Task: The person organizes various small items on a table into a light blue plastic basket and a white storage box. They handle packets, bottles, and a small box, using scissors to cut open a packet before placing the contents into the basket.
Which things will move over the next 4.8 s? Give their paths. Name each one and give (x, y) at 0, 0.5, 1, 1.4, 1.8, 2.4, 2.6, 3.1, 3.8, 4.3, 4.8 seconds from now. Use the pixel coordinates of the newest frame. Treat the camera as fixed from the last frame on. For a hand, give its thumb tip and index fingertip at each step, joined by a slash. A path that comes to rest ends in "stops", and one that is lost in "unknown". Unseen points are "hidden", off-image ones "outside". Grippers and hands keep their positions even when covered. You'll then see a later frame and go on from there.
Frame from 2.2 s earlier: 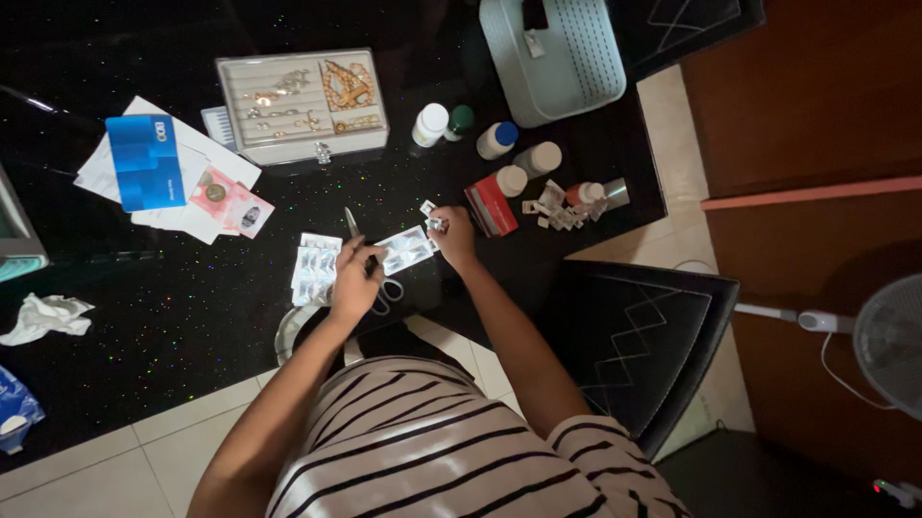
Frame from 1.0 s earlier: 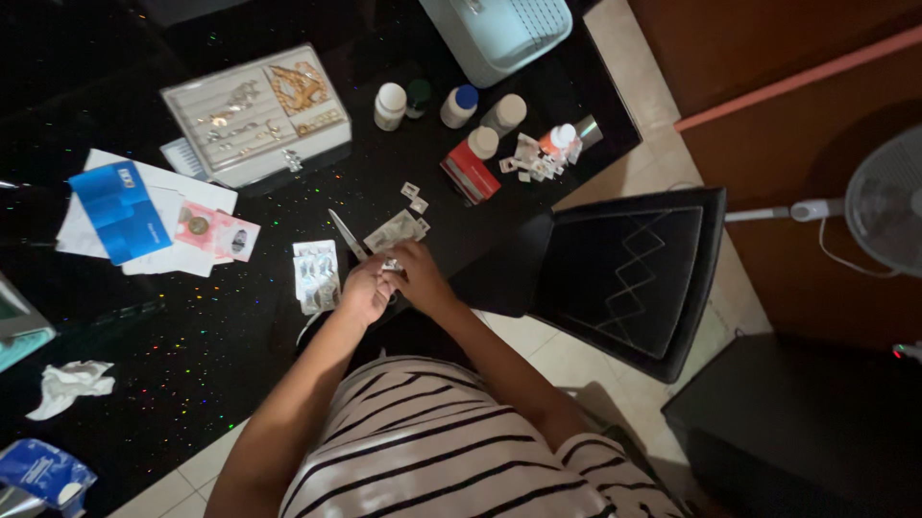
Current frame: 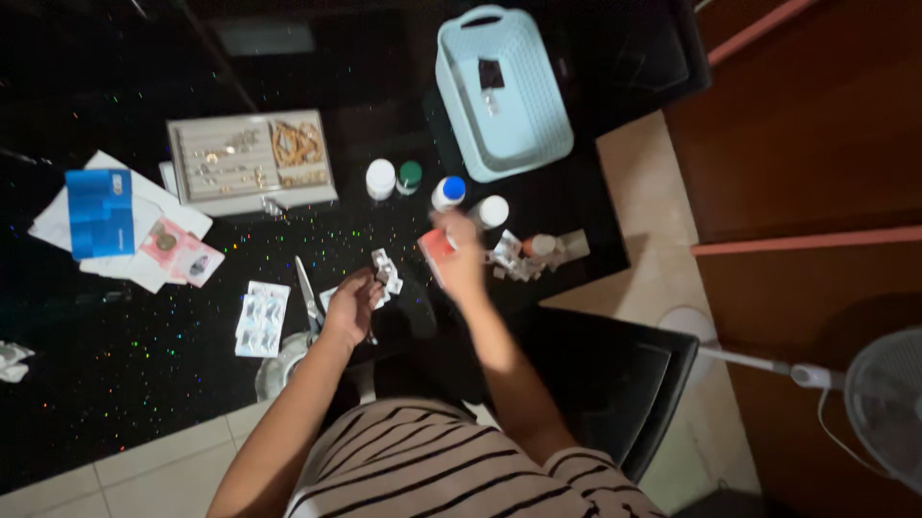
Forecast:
light blue plastic basket: (501, 98) (492, 112) (508, 75) (322, 235) (160, 383) (125, 408) (102, 424) (78, 422) (31, 444) (38, 434) (38, 434)
crumpled white tissue: (13, 361) (13, 361) (13, 361) (13, 361) (13, 361) (13, 361) (13, 361) outside (84, 313) (49, 352) hidden
pink blister pack with dark pills: (490, 72) (490, 72) (490, 72) (490, 72) (490, 72) (490, 72) (490, 72) (490, 72) (490, 72) outside outside
small pink and silver pill strip: (491, 102) (491, 102) (491, 102) (491, 102) (491, 102) (491, 102) (491, 102) (491, 102) (491, 102) (491, 102) (109, 391)
left hand: (361, 276)/(367, 269) (370, 266)/(379, 258) (375, 276)/(383, 262) (300, 358)/(266, 325) (102, 510)/(94, 483) outside/(47, 505) (61, 509)/(62, 494) (56, 499)/(38, 486) (22, 514)/(4, 510) (0, 457)/outside (50, 420)/(62, 414)
right hand: (432, 247)/(440, 224) (513, 164)/(531, 166) (534, 176)/(571, 157) (402, 319)/(418, 262) (234, 411)/(231, 349) (190, 417)/(187, 365) (180, 389)/(194, 372) outside (75, 306)/(54, 316) (55, 396)/(40, 407) (92, 406)/(70, 380)

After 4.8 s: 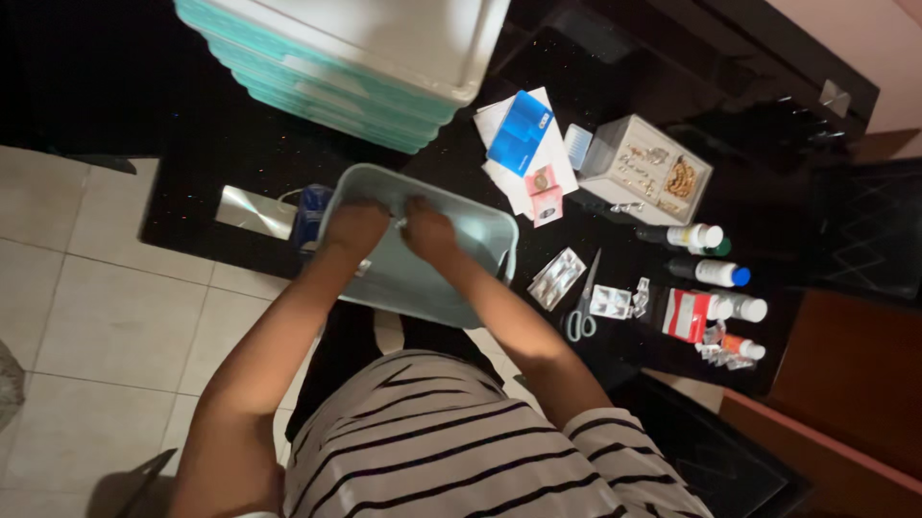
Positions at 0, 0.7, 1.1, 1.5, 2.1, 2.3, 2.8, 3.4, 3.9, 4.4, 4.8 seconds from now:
light blue plastic basket: (425, 248) (425, 248) (425, 248) (425, 248) (425, 248) (425, 248) (425, 248) (446, 224) stops
crumpled white tissue: hidden hidden hidden hidden hidden hidden hidden (501, 240) (472, 213) (440, 184) (408, 161)
pink blister pack with dark pills: (357, 203) (353, 208) (381, 215) (379, 188) (570, 293) (548, 267) (549, 257) stops
small square foil packet: (362, 266) hidden hidden hidden (608, 265) (583, 243) (550, 224) stops
small pink and silver pill strip: (399, 223) hidden hidden hidden (602, 258) (594, 253) (571, 240) stops
left hand: (376, 220)/(377, 219) (342, 228)/(352, 206) (365, 238)/(381, 217) (372, 214)/(383, 203) (554, 294)/(563, 288) (553, 280)/(553, 270) (546, 277)/(519, 246) (401, 272)/(382, 262) (395, 264)/(396, 247) (373, 252)/(373, 227) (378, 252)/(364, 216)
right hand: (403, 229)/(409, 199) (378, 247)/(381, 232) (381, 232)/(377, 221) (398, 238)/(409, 229) (585, 273)/(595, 280) (568, 252)/(578, 248) (615, 217)/(620, 227) (492, 246)/(504, 223) (462, 225)/(461, 210) (461, 197)/(458, 187) (427, 188)/(423, 168)

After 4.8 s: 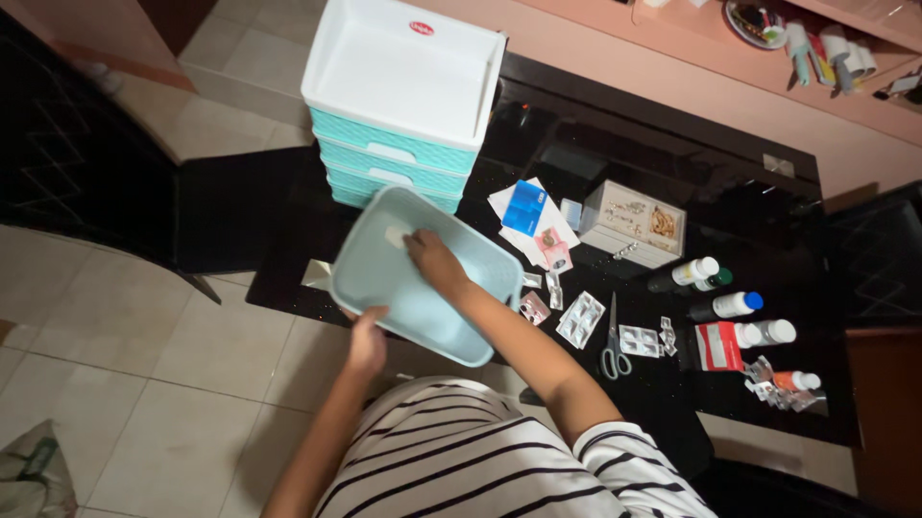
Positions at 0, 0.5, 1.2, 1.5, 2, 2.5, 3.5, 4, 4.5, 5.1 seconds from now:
light blue plastic basket: (426, 275) (430, 261) (371, 305) (239, 393) outside outside hidden hidden hidden hidden
crumpled white tissue: (396, 237) (367, 231) (264, 327) (313, 419) outside outside outside outside hidden hidden
left hand: (383, 311)/(370, 289) (385, 309)/(356, 274) (307, 343)/(249, 333) (169, 458)/(95, 470) outside outside unknown
right hand: (414, 253)/(408, 239) (369, 229)/(360, 216) (280, 335)/(258, 331) (303, 415)/(302, 413) outside outside outside outside unknown

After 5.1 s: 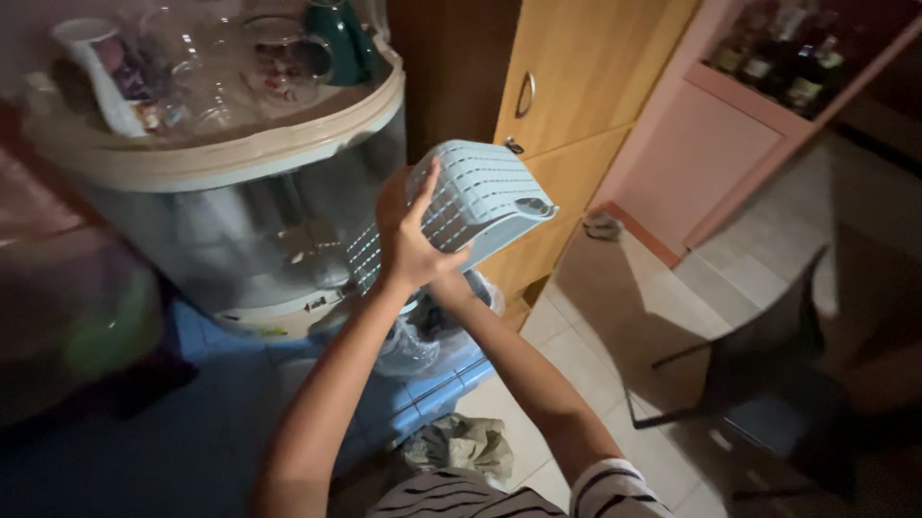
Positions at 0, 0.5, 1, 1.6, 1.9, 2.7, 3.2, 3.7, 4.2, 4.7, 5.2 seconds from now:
light blue plastic basket: (464, 209) (456, 216) (457, 190) (564, 249) (594, 367) (515, 415) (572, 471) outside outside outside outside
crumpled white tissue: hidden hidden (461, 291) (638, 384) (669, 424) (426, 301) hidden hidden hidden hidden hidden
left hand: (466, 245)/(435, 163) (458, 253)/(431, 172) (457, 236)/(405, 161) (537, 284)/(489, 227) (564, 351)/(530, 313) (466, 387)/(468, 404) (537, 428)/(536, 445) outside outside outside outside
right hand: (419, 249)/(418, 220) (437, 267)/(436, 243) (462, 291)/(461, 288) (638, 377)/(637, 372) (677, 402)/(673, 422) (466, 259)/(444, 261) (619, 456)/(615, 443) outside outside outside outside

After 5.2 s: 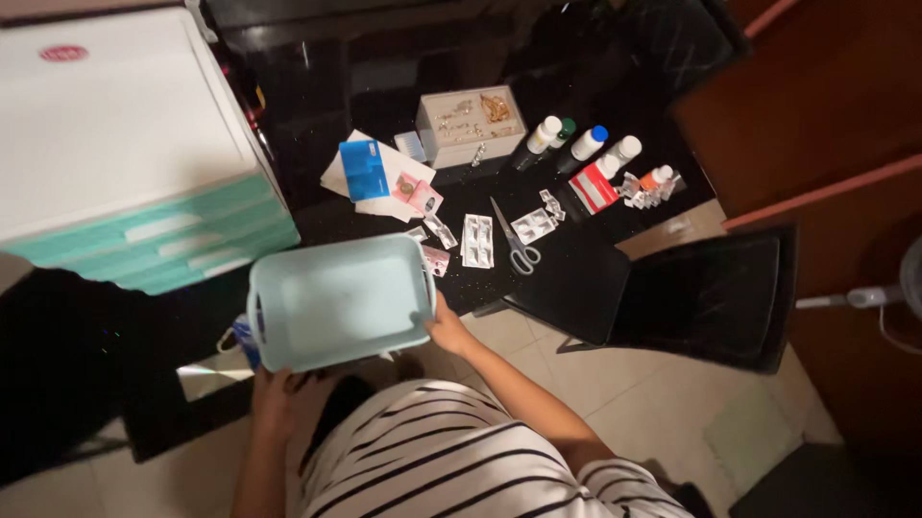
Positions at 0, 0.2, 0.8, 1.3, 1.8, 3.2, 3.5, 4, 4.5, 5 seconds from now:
small square foil packet: (416, 233) (416, 233) (416, 233) (416, 233) (416, 233) hidden (324, 327) (303, 333) stops
small pink and silver pill strip: (439, 230) (439, 230) (439, 230) (437, 253) (439, 251) hidden hidden (315, 340) stops
left hand: (289, 362)/(278, 347) (291, 361)/(275, 344) (318, 339)/(260, 324) (448, 317)/(453, 295) (463, 321)/(466, 300) (350, 388)/(344, 365) (345, 395)/(345, 370) (373, 347)/(375, 328) (479, 284)/(479, 271) (511, 266)/(483, 239)
right hand: (418, 318)/(425, 286) (431, 280)/(427, 273) (452, 237)/(453, 229) (452, 231)/(449, 224) (446, 249)/(447, 228) (350, 276)/(359, 270) (328, 334)/(322, 321) (425, 277)/(417, 262) (534, 264)/(548, 256) (540, 274)/(548, 265)

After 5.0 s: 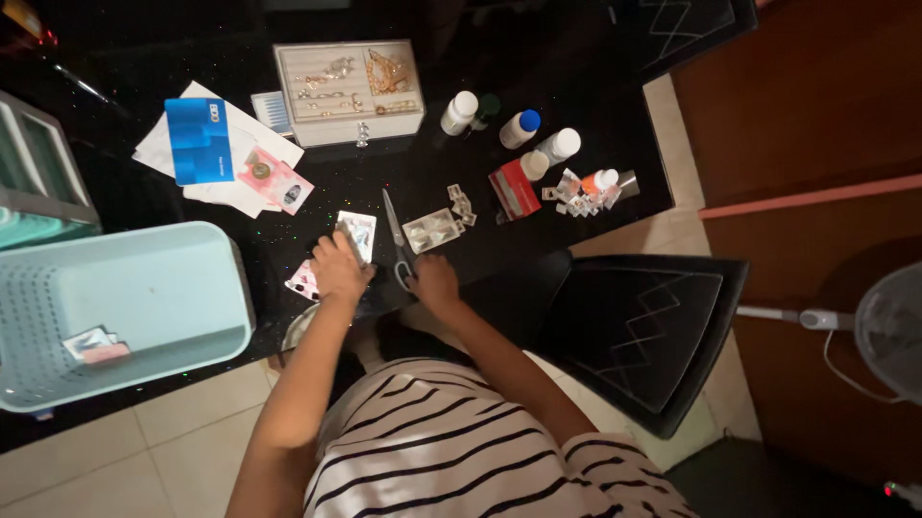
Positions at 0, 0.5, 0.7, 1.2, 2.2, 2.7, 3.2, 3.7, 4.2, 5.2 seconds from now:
grey-handled scissors: (399, 242) (420, 238) (416, 245) (320, 358) (213, 399) (218, 399) (213, 376) (32, 325) (70, 317) (184, 395)
silver blister pack: (356, 236) (338, 219) (293, 219) (158, 344) (72, 444) (79, 443) (34, 471) (39, 453) outside (124, 348)
left hand: (373, 271)/(340, 239) (362, 239)/(317, 219) (318, 241)/(284, 225) (182, 378)/(165, 340) (112, 465)/(73, 400) (113, 466)/(81, 399) (73, 443)/outside (43, 445)/(26, 435) outside (111, 361)/(121, 365)
right hand: (410, 280)/(421, 271) (428, 280)/(423, 272) (415, 288)/(416, 278) (373, 386)/(361, 362) (287, 413)/(285, 399) (277, 407)/(290, 394) (248, 402)/(247, 387) (57, 387)/(64, 367) (118, 356)/(132, 342) (210, 420)/(207, 406)

